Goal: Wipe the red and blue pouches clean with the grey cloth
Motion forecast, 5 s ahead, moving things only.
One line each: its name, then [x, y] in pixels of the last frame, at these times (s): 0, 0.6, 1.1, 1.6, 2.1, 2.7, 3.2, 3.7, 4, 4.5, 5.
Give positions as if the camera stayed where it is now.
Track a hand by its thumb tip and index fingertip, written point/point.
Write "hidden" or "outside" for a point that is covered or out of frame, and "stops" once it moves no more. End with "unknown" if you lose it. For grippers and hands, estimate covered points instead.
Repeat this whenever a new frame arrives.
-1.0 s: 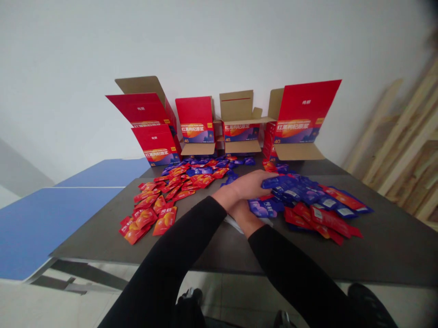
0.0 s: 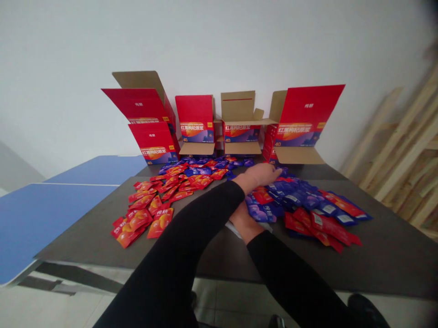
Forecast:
grey cloth: hidden [224, 214] [223, 214] [216, 220] [222, 219] [227, 210] [228, 208] [215, 224] [219, 213] [229, 210] [231, 207]
red pouch: [203, 180] [206, 180] [196, 184] [204, 193] [206, 199] [207, 205] [202, 199] [203, 196] [204, 211] [208, 209] [201, 202]
left hand: [281, 170]/[271, 177] [208, 187]/[203, 176] [199, 180]/[203, 178] [202, 187]/[215, 192] [210, 192]/[219, 196] [212, 195]/[219, 201] [203, 188]/[214, 190] [210, 190]/[212, 200] [216, 195]/[221, 201] [218, 196]/[222, 205] [208, 192]/[213, 192]

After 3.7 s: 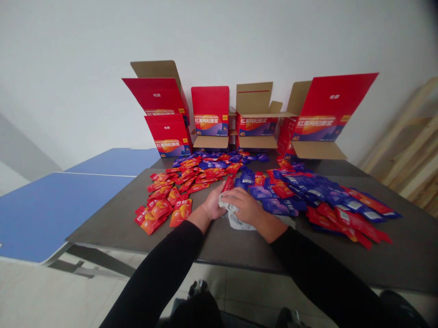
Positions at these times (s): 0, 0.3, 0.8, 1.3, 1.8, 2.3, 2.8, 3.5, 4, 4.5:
grey cloth: [235, 215] [238, 205] [248, 202] [249, 200] [240, 205] [237, 210] [241, 209] [246, 202] [236, 215] [245, 204]
red pouch: [228, 186] [228, 201] [232, 199] [227, 191] [221, 183] [221, 187] [229, 193] [230, 194] [232, 187] [232, 200]
left hand: [229, 182]/[231, 192] [234, 188]/[240, 193] [236, 189]/[240, 197] [227, 184]/[231, 184] [218, 180]/[221, 177] [216, 179]/[230, 178] [228, 183]/[239, 186] [228, 183]/[238, 186] [227, 179]/[238, 187] [241, 194]/[244, 184]
right hand: [232, 206]/[219, 204] [240, 197]/[229, 187] [248, 185]/[245, 178] [253, 182]/[251, 176] [242, 196]/[235, 186] [238, 202]/[226, 195] [243, 198]/[229, 191] [249, 190]/[241, 179] [234, 203]/[221, 201] [247, 191]/[238, 181]

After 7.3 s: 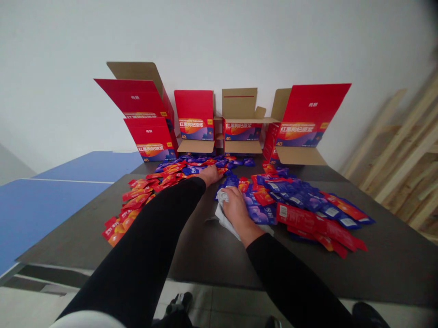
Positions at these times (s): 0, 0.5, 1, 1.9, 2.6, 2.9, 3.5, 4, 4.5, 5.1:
grey cloth: [223, 212] [223, 211] [224, 212] [220, 218] [221, 220] [224, 213] [229, 209] [214, 226] [228, 212] [229, 209]
red pouch: hidden hidden hidden [204, 191] [213, 201] [212, 206] [210, 200] [210, 193] [215, 207] [207, 192]
right hand: [227, 200]/[219, 192] [227, 200]/[219, 192] [228, 200]/[219, 191] [224, 208]/[210, 200] [223, 209]/[208, 202] [227, 202]/[215, 194] [232, 197]/[225, 186] [213, 214]/[199, 212] [230, 197]/[223, 188] [233, 194]/[229, 186]

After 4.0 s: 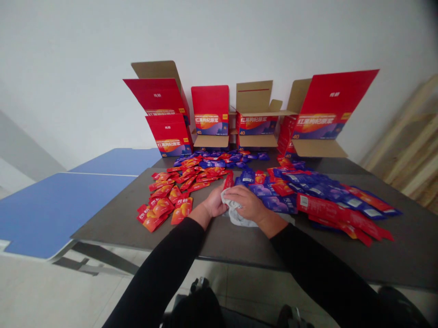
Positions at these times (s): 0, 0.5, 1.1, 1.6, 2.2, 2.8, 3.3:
grey cloth: [235, 212] [247, 201] [247, 199] [238, 209] [242, 205] [244, 203] [237, 210]
red pouch: [229, 184] [233, 197] [225, 183] [228, 184] [233, 188] [233, 189] [226, 184]
left hand: [233, 182]/[234, 190] [238, 186]/[236, 198] [226, 180]/[227, 178] [227, 178]/[226, 180] [234, 183]/[236, 183] [233, 182]/[235, 182] [224, 177]/[224, 177]
right hand: [233, 202]/[222, 199] [248, 187]/[241, 178] [251, 184]/[247, 177] [239, 200]/[227, 196] [244, 195]/[232, 188] [246, 190]/[237, 182] [239, 203]/[226, 200]

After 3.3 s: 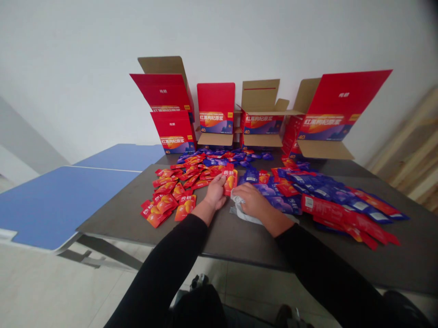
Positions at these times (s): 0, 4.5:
grey cloth: [240, 209] [244, 199]
red pouch: [230, 182] [336, 177]
right hand: [243, 202]/[230, 198] [249, 191]/[239, 181]

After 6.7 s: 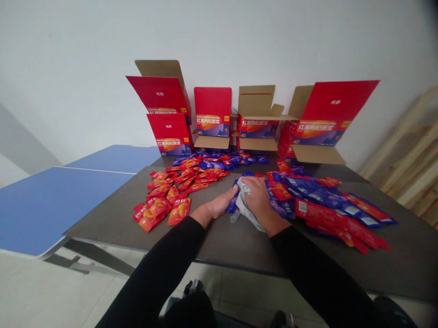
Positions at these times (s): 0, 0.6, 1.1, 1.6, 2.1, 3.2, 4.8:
blue pouch: [234, 200] [228, 189] [232, 194] [234, 196] [226, 187] [232, 196] [256, 171]
left hand: [238, 185]/[243, 196] [231, 181]/[233, 181] [234, 181]/[235, 184] [237, 186]/[240, 189] [225, 174]/[233, 183] [234, 186]/[241, 192] [266, 166]/[263, 164]
right hand: [248, 192]/[239, 182] [248, 196]/[237, 186] [244, 199]/[231, 192] [253, 190]/[245, 179] [240, 200]/[229, 191] [250, 186]/[245, 177] [243, 192]/[235, 185]

